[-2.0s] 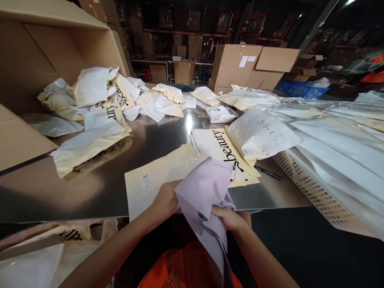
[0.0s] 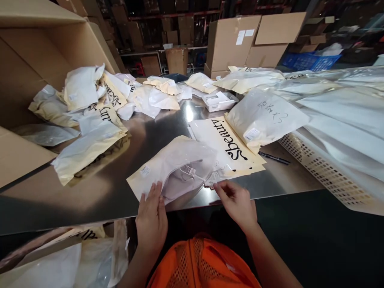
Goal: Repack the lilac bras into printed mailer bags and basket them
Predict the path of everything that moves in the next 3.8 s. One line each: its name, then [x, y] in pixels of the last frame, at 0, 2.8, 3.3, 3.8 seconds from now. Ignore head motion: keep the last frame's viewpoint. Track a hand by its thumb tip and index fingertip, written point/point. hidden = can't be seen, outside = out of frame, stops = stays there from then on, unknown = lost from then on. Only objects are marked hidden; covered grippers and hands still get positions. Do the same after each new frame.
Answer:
cream and white printed mailer bag: [174, 170] outside outside hidden
right hand: [211, 184]/[210, 188] outside [266, 161]/[267, 152] [182, 172]/[182, 168]

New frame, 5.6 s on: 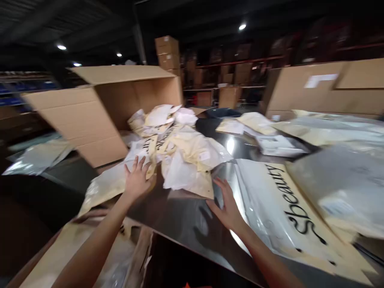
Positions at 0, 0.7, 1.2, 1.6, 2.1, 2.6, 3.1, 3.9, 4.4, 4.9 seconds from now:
cream and white printed mailer bag: [111, 184] [147, 198] [157, 219] [178, 221] [186, 218] [207, 216] [207, 223] [203, 228] [211, 209] [225, 271]
lilac bra: hidden hidden hidden hidden hidden hidden [220, 261] hidden hidden [242, 237]
left hand: [151, 174]/[148, 164] [126, 213]/[134, 202] [147, 193]/[140, 194] [176, 183]/[176, 175] [248, 275]/outside [154, 241]/[151, 256] [195, 245]/[191, 253] [211, 197]/[200, 196] [227, 251]/[241, 237] unknown
right hand: [207, 199]/[211, 180] [228, 247]/[227, 230] [206, 250]/[203, 231] [254, 241]/[242, 225] [239, 255]/[239, 241] [273, 240]/[288, 239] [258, 233]/[274, 226] unknown

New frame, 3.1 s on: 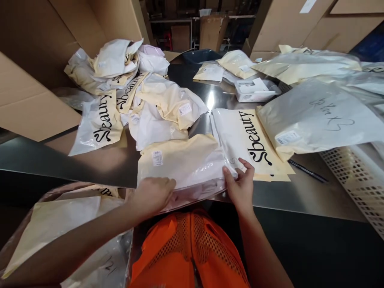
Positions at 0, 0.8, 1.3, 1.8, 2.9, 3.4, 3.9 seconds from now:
cream and white printed mailer bag: [183, 168] [178, 172] [188, 157] [199, 196] stops
lilac bra: [192, 193] hidden hidden [210, 173] [196, 174] [190, 165] [180, 160]
left hand: [170, 187]/[167, 192] [181, 145]/[171, 147] [198, 185]/[211, 173] unknown

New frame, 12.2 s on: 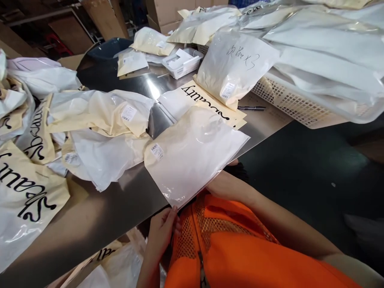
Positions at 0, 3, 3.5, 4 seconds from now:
cream and white printed mailer bag: [102, 158] [102, 158] [65, 189] hidden
left hand: [178, 205]/[177, 219] [135, 169]/[144, 168] [57, 210]/[57, 221] unknown

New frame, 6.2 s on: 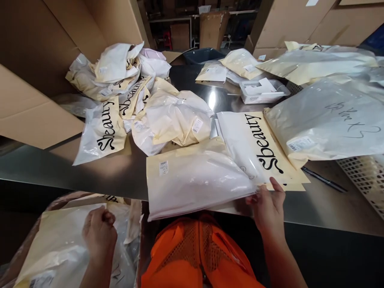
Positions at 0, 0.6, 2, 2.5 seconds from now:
left hand: [105, 205]/[101, 215] [201, 205]/[193, 201] [185, 149]/[182, 151] [182, 152]/[179, 152]
right hand: [258, 182]/[269, 177] [239, 181]/[260, 170] unknown

